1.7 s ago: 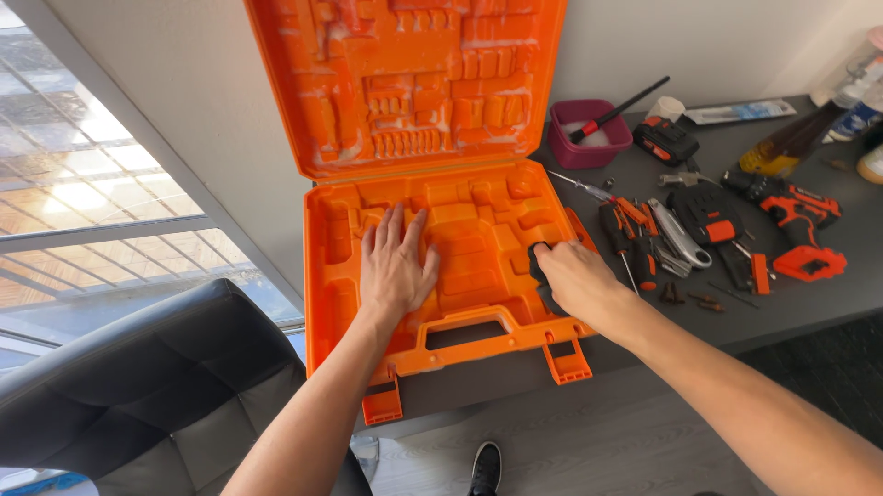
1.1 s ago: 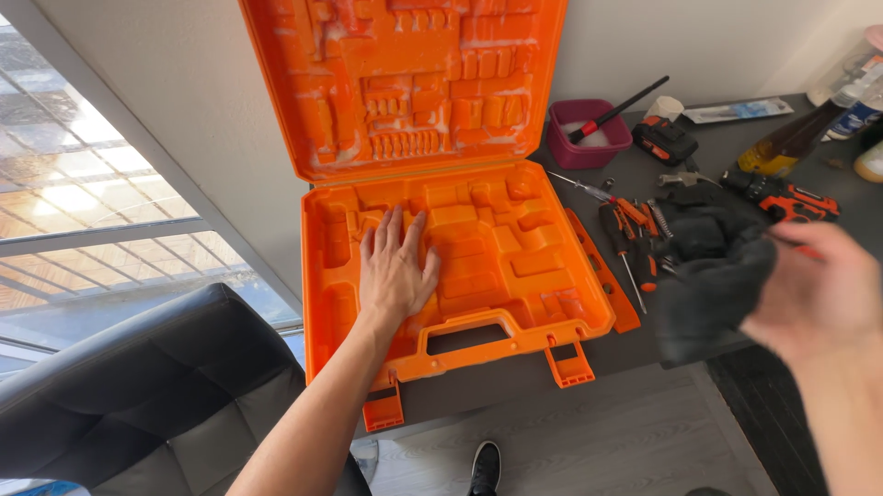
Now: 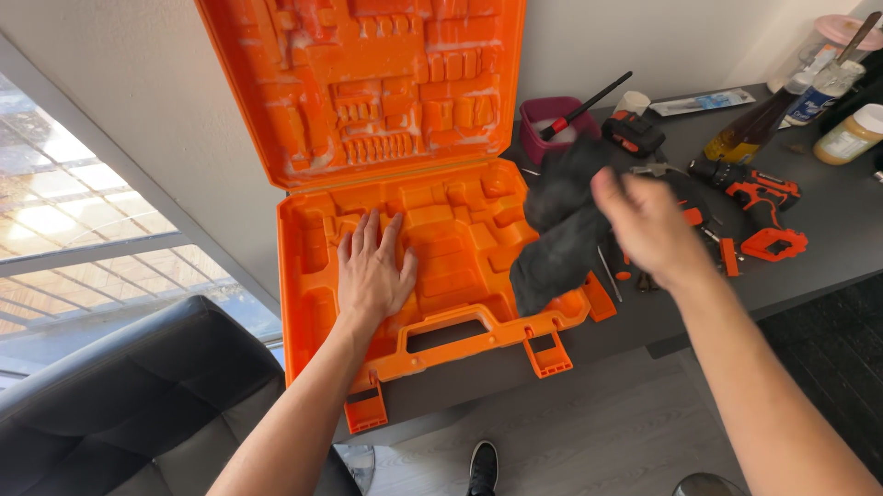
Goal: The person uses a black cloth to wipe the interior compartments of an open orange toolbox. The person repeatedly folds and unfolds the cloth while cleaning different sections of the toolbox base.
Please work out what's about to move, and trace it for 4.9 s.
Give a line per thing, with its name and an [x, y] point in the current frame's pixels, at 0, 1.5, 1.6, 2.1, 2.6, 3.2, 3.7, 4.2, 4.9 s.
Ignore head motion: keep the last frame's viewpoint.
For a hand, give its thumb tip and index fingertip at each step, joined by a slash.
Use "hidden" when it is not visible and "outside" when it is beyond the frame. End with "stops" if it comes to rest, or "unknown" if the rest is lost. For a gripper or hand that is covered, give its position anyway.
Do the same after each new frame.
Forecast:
black cloth: [563, 223] [523, 285] [523, 284] [520, 289] [521, 284] [523, 279] [525, 293] [507, 233] [481, 253]
right hand: [607, 173]/[605, 221] [524, 302]/[530, 285] [527, 297]/[537, 287] [527, 300]/[522, 296] [537, 293]/[536, 277] [526, 283]/[519, 286] [528, 287]/[524, 294] [549, 204]/[525, 188] [536, 296]/[527, 273]

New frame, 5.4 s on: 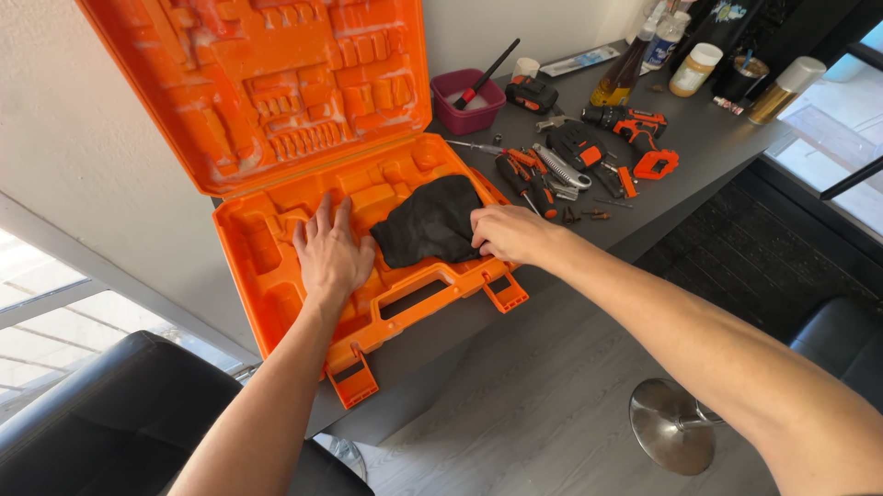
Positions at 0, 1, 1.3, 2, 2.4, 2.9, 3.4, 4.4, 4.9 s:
black cloth: [430, 222] [431, 226] [432, 225] [440, 228] [439, 229] [440, 229] [446, 235] [450, 233] [436, 178]
left hand: [366, 242]/[346, 201] [366, 242]/[346, 201] [366, 243]/[348, 202] [364, 241]/[346, 200] [366, 242]/[347, 201] [363, 239]/[346, 199] [362, 241]/[345, 199] [367, 237]/[347, 199] [420, 211]/[395, 153]
right hand: [479, 251]/[481, 250] [480, 247]/[481, 230] [476, 251]/[470, 225] [482, 259]/[493, 242] [475, 263]/[488, 229] [477, 256]/[490, 244] [523, 261]/[502, 243] [513, 224]/[507, 224] [450, 113]/[441, 118]

